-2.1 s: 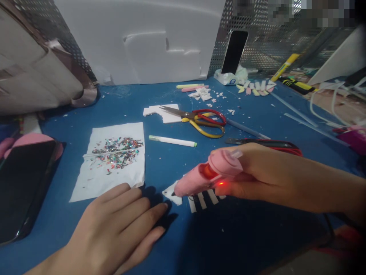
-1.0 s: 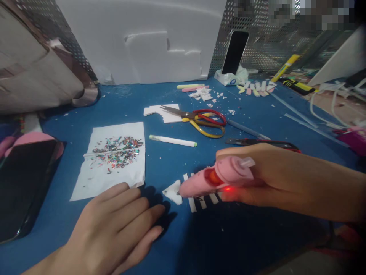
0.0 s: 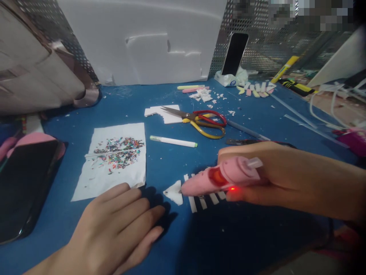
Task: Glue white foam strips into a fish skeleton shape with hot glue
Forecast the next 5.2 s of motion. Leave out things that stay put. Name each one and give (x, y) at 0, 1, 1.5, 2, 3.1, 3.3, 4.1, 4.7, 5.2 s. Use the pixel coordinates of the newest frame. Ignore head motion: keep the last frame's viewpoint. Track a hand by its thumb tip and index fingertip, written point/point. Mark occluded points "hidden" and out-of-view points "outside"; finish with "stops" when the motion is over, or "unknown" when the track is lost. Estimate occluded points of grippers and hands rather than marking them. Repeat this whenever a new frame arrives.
pink hot glue gun: (222, 176) (218, 156) (218, 173) (216, 167) (219, 175) (239, 142) (288, 108) (280, 114) (294, 112)
left hand: (155, 225)/(164, 213) (155, 225)/(164, 215) (154, 226)/(164, 216) (153, 225)/(163, 217) (154, 224)/(163, 218) (151, 225)/(161, 222) (152, 217)/(164, 215) (150, 218)/(162, 215) (157, 228)/(169, 216)
right hand: (227, 197)/(227, 191) (226, 182)/(198, 176) (228, 195)/(212, 193) (225, 188)/(213, 188) (233, 204)/(195, 189) (251, 161)/(235, 168) (286, 112)/(280, 122) (286, 126)/(281, 122) (306, 148)/(302, 145)

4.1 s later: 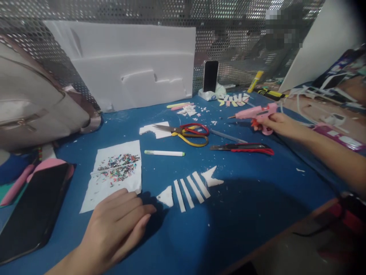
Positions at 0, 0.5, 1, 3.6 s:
pink hot glue gun: (259, 114) (253, 119) stops
left hand: (145, 215)/(155, 214) (144, 216)/(154, 214) (149, 224)/(160, 214) (168, 225)/(176, 208)
right hand: (255, 118)/(254, 126) (258, 130)/(254, 126) (261, 147)/(261, 145) (203, 166)/(202, 171)

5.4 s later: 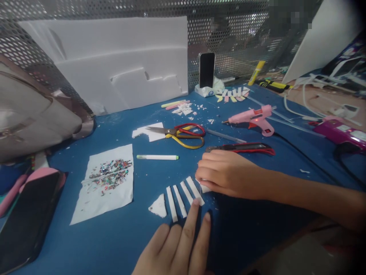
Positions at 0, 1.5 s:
left hand: (207, 259)/(205, 215) (198, 239)/(201, 204)
right hand: (203, 185)/(206, 182) (268, 179)/(267, 182)

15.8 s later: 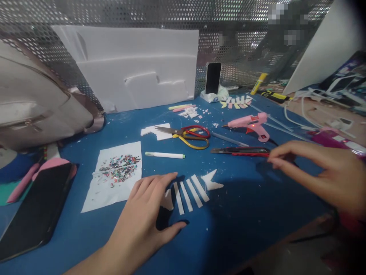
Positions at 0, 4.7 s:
right hand: (275, 164)/(272, 159) (196, 207)/(185, 177)

